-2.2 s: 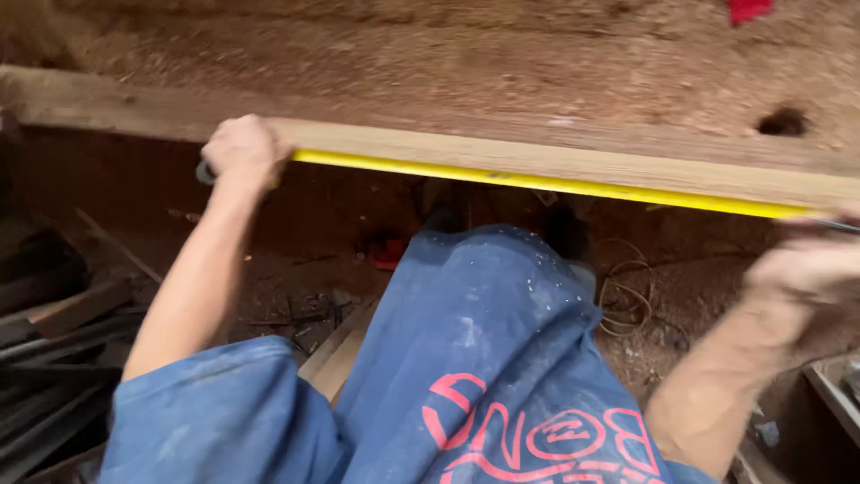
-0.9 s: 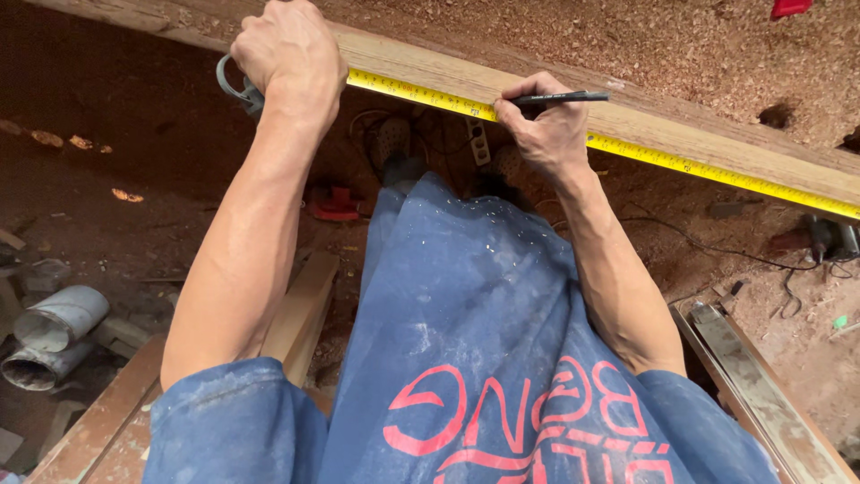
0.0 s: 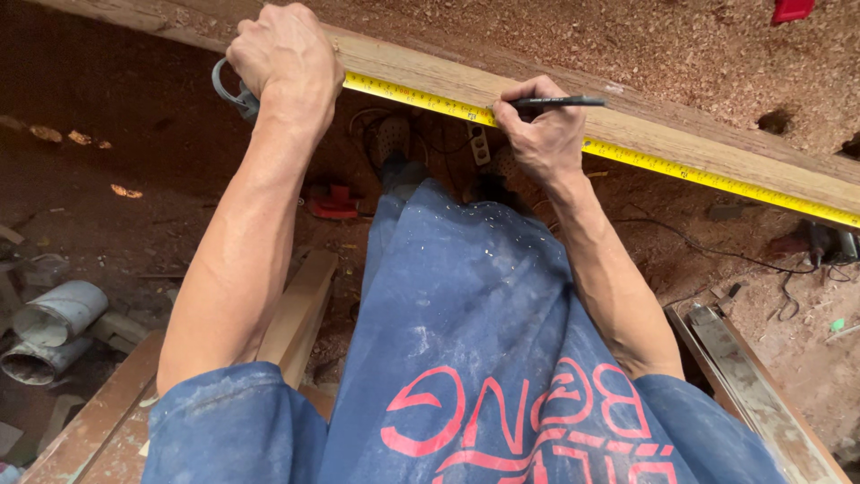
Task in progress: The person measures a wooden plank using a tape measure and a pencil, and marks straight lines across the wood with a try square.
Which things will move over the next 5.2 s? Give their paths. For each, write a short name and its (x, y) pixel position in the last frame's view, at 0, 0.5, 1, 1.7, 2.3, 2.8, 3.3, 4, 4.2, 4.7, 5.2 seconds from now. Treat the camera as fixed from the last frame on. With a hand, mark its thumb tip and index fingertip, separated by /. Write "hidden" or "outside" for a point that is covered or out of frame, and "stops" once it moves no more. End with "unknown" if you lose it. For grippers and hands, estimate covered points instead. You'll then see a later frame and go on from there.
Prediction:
black pencil: (554, 102) (557, 99) (522, 98) (503, 90) (505, 85) (585, 88) (549, 101) (545, 101) (546, 101) (578, 104) (620, 126)
left hand: (304, 44)/(291, 47) (311, 46)/(294, 44) (306, 42)/(298, 41) (302, 37)/(300, 46) (307, 38)/(302, 44) (303, 34)/(295, 45) (301, 39)/(294, 42) (308, 48)/(293, 45) (305, 42)/(295, 42) (307, 30)/(299, 40) (325, 52)/(318, 55)
right hand: (498, 103)/(506, 101) (501, 101)/(510, 100) (470, 101)/(472, 94) (453, 93)/(458, 87) (453, 90)/(458, 85) (519, 87)/(522, 83) (494, 103)/(500, 98) (492, 101)/(498, 96) (492, 101)/(498, 96) (514, 94)/(519, 90) (560, 105)/(569, 104)

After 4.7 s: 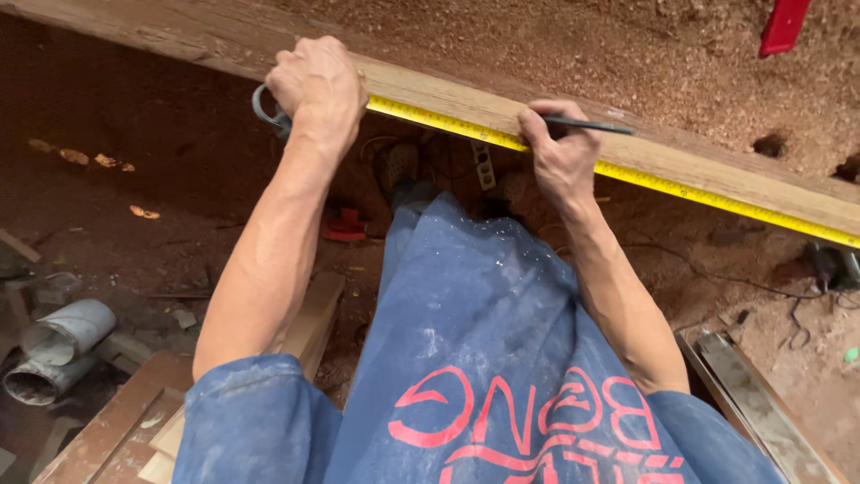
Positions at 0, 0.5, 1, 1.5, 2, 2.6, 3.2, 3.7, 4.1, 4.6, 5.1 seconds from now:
yellow and black tape measure: (296, 117) (303, 111) (320, 113) (319, 109) (327, 109) (337, 108) (375, 240) (527, 222) (645, 85) (631, 31) (631, 31)
black pencil: (583, 124) (622, 144) (648, 150) (648, 147) (485, 97) (479, 90) (663, 143) (734, 235) outside (772, 6) outside
try square with red handle: (783, 26) (783, 26) (783, 26) (783, 26) (783, 26) (783, 26) (783, 26) (783, 26) (783, 26) outside outside
left hand: (334, 59)/(326, 68) (349, 78)/(343, 81) (371, 78)/(361, 80) (370, 79)/(363, 80) (376, 85)/(366, 80) (383, 81)/(371, 79) (430, 220)/(407, 205) (619, 213)/(585, 187) (717, 31)/(660, 54) (667, 80)/(644, 80) (650, 108)/(639, 108)
right hand: (523, 115)/(528, 111) (566, 125)/(574, 125) (589, 127)/(598, 128) (585, 127)/(592, 127) (440, 104)/(445, 101) (432, 93)/(438, 94) (595, 112)/(585, 126) (703, 212)/(711, 205) outside outside outside

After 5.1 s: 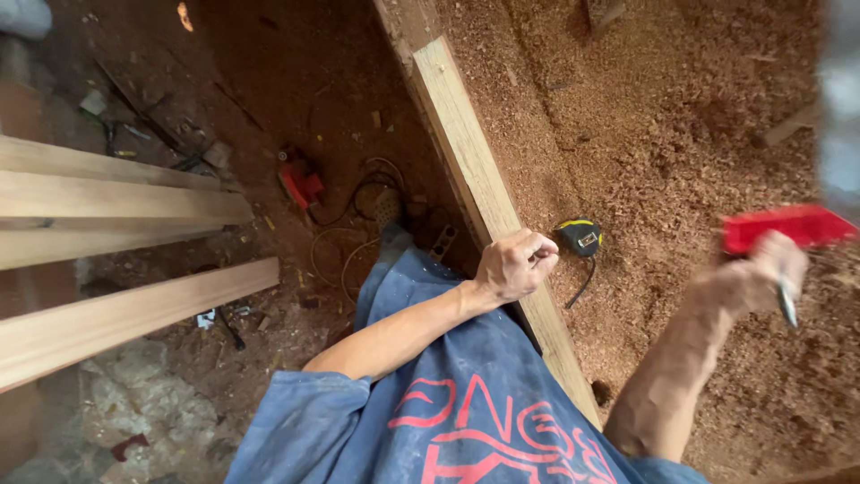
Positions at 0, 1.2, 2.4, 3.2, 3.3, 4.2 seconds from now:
black pencil: (785, 298) (619, 190) (504, 150) (560, 145) (552, 146) (529, 147)
try square with red handle: (822, 202) (465, 205) (451, 216) (461, 202) stops
left hand: (554, 256)/(549, 252) (556, 233)/(523, 178) (551, 232)/(530, 195) (554, 226)/(519, 177) (553, 227)/(521, 179) (553, 228)/(525, 188)
right hand: (774, 234)/(774, 227) (585, 175)/(572, 163) (486, 166)/(484, 162) (520, 152)/(524, 147) (511, 153)/(515, 149) (507, 156)/(508, 154)

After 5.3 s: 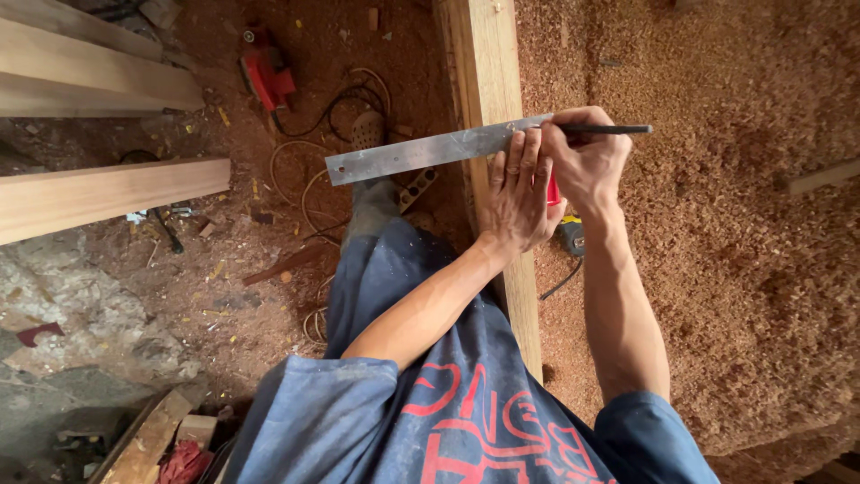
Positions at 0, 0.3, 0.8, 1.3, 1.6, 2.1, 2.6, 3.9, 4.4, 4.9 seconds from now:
yellow and black tape measure: (571, 235) (571, 235) (571, 235) (571, 235) (571, 235) (571, 235) (571, 235) (571, 235) (600, 252) (610, 357)
black pencil: (601, 129) (560, 118) (575, 99) (512, 121) (584, 82) (641, 126) (546, 67) (651, 162) (587, 215) (607, 340)
try square with red handle: (460, 145) (454, 146) (458, 145) (450, 146) (452, 129) (463, 106) (439, 112) (584, 88) (591, 107) (591, 107)
left hand: (561, 200)/(542, 146) (560, 205)/(537, 153) (562, 200)/(542, 151) (560, 205)/(537, 165) (556, 190)/(539, 137) (562, 171)/(539, 104) (556, 168)/(533, 115) (558, 178)/(550, 174) (549, 308)/(547, 306) (566, 308)/(569, 294)
right hand: (552, 121)/(558, 117) (516, 123)/(521, 118) (545, 106)/(545, 105) (514, 112)/(517, 110) (539, 91)/(537, 88) (591, 109)/(598, 101) (509, 72)/(511, 68) (604, 159)/(610, 184) (552, 238)/(583, 232) (553, 325)/(547, 334)

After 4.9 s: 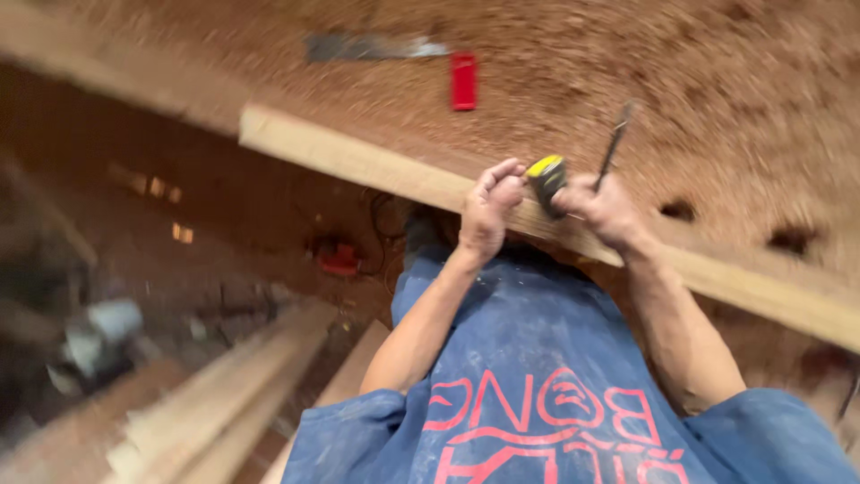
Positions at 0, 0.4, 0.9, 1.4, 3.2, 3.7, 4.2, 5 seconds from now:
yellow and black tape measure: (548, 184) (508, 259) (496, 278) (509, 282) (296, 163) (294, 159) (350, 219) (233, 48)
black pencil: (611, 151) (553, 234) (546, 263) (548, 264) hidden hidden hidden hidden
left hand: (518, 183)/(518, 169) (484, 233)/(493, 235) (482, 248)/(491, 254) (499, 278)/(488, 264) (341, 167)/(317, 165) (338, 164)/(315, 158) (389, 213)/(370, 195) outside/(230, 17)
right hand: (551, 197)/(563, 207) (536, 243)/(535, 251) (532, 280)/(526, 275) (514, 290)/(520, 283) unknown

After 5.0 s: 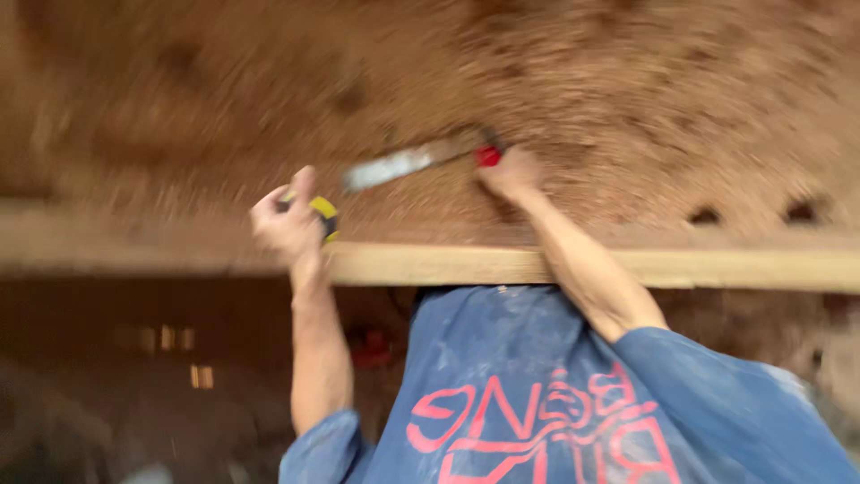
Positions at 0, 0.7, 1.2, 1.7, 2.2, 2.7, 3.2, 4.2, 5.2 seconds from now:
yellow and black tape measure: (313, 218) hidden hidden hidden hidden hidden hidden hidden (724, 156)
black pencil: hidden hidden (624, 148) (832, 450) (671, 455) (726, 449) (837, 451) (850, 321) outside
try square with red handle: (441, 152) (515, 166) (547, 156) (842, 361) (700, 382) (751, 369) (849, 368) (834, 243) (806, 246)
long pale wooden plank: (598, 266) (612, 254) (610, 247) (602, 215) (628, 236) (626, 233) (700, 234) (696, 252) (696, 252)
left hand: (309, 171)/(288, 188) (532, 294)/(541, 239) (541, 279)/(547, 237) (574, 238)/(562, 184) (584, 285)/(624, 205) (556, 287)/(598, 226) (692, 287)/(726, 216) (827, 330)/outside (824, 316)/outside
right hand: (480, 169)/(509, 163) (560, 195)/(570, 192) (604, 179)/(615, 188) (794, 404)/(792, 399) (663, 419)/(661, 426) (715, 410)/(708, 428) (812, 410)/(802, 433) (821, 308)/(824, 324) (834, 313)/(845, 332)

